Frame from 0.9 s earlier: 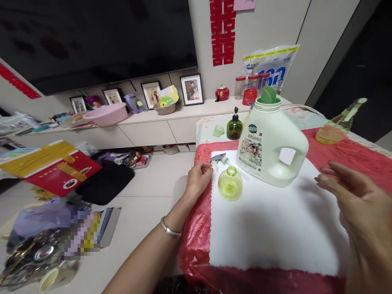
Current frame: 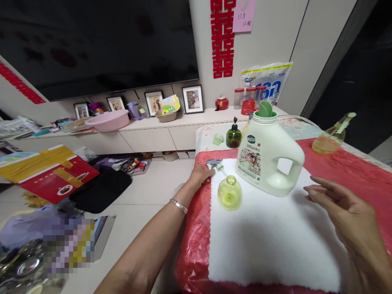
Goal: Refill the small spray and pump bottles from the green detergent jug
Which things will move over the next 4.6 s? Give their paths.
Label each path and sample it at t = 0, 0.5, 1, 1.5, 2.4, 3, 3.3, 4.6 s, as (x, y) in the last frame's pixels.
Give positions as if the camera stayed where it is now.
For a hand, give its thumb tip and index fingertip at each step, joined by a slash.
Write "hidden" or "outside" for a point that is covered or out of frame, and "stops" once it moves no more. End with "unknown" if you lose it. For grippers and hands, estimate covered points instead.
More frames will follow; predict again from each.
grey trigger spray head: (214, 164) (192, 147) (200, 140) (226, 164) (229, 170) (232, 173) (234, 170) (238, 170)
left hand: (213, 165)/(210, 165) (201, 153)/(193, 158) (202, 156)/(189, 156) (220, 176)/(213, 175) (221, 178)/(217, 174) (236, 192)/(227, 176) (235, 192)/(229, 176) (235, 193)/(228, 173)
right hand: (308, 194)/(311, 179) (299, 193)/(302, 181) (302, 193)/(305, 180) (295, 193)/(295, 180) (232, 179)/(227, 173) (232, 182)/(230, 175) (233, 185)/(231, 173) (234, 185)/(234, 175)

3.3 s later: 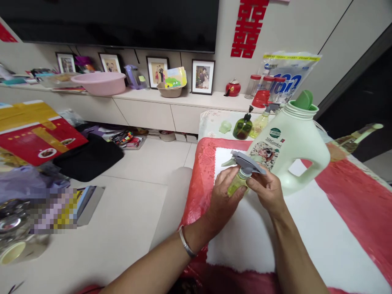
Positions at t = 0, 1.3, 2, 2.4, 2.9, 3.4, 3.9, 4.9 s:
grey trigger spray head: (247, 163) (252, 164) (254, 163) (254, 166) (254, 168) (253, 167) (252, 165) (256, 169)
left hand: (244, 186)/(241, 168) (245, 187)/(242, 166) (246, 186)/(240, 165) (239, 187)/(239, 168) (250, 177)/(244, 166) unknown
right hand: (246, 179)/(242, 166) (246, 179)/(247, 168) (241, 178)/(246, 169) (239, 177)/(248, 172) (239, 178)/(249, 172) (247, 180)/(246, 171) (249, 177)/(246, 170) (245, 180)/(245, 175)

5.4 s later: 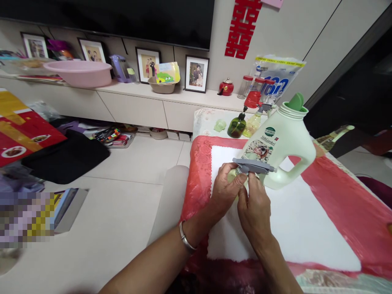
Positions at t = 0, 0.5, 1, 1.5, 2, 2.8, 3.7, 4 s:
left hand: (244, 172)/(242, 167) (243, 173)/(244, 167) (245, 171)/(247, 169) (249, 179)/(242, 166) stops
right hand: (244, 183)/(242, 172) (241, 193)/(246, 174) (252, 175)/(247, 164) (249, 175)/(244, 167) (241, 175)/(246, 168) (244, 177)/(250, 163) (242, 173)/(247, 167) (242, 172)/(245, 166)

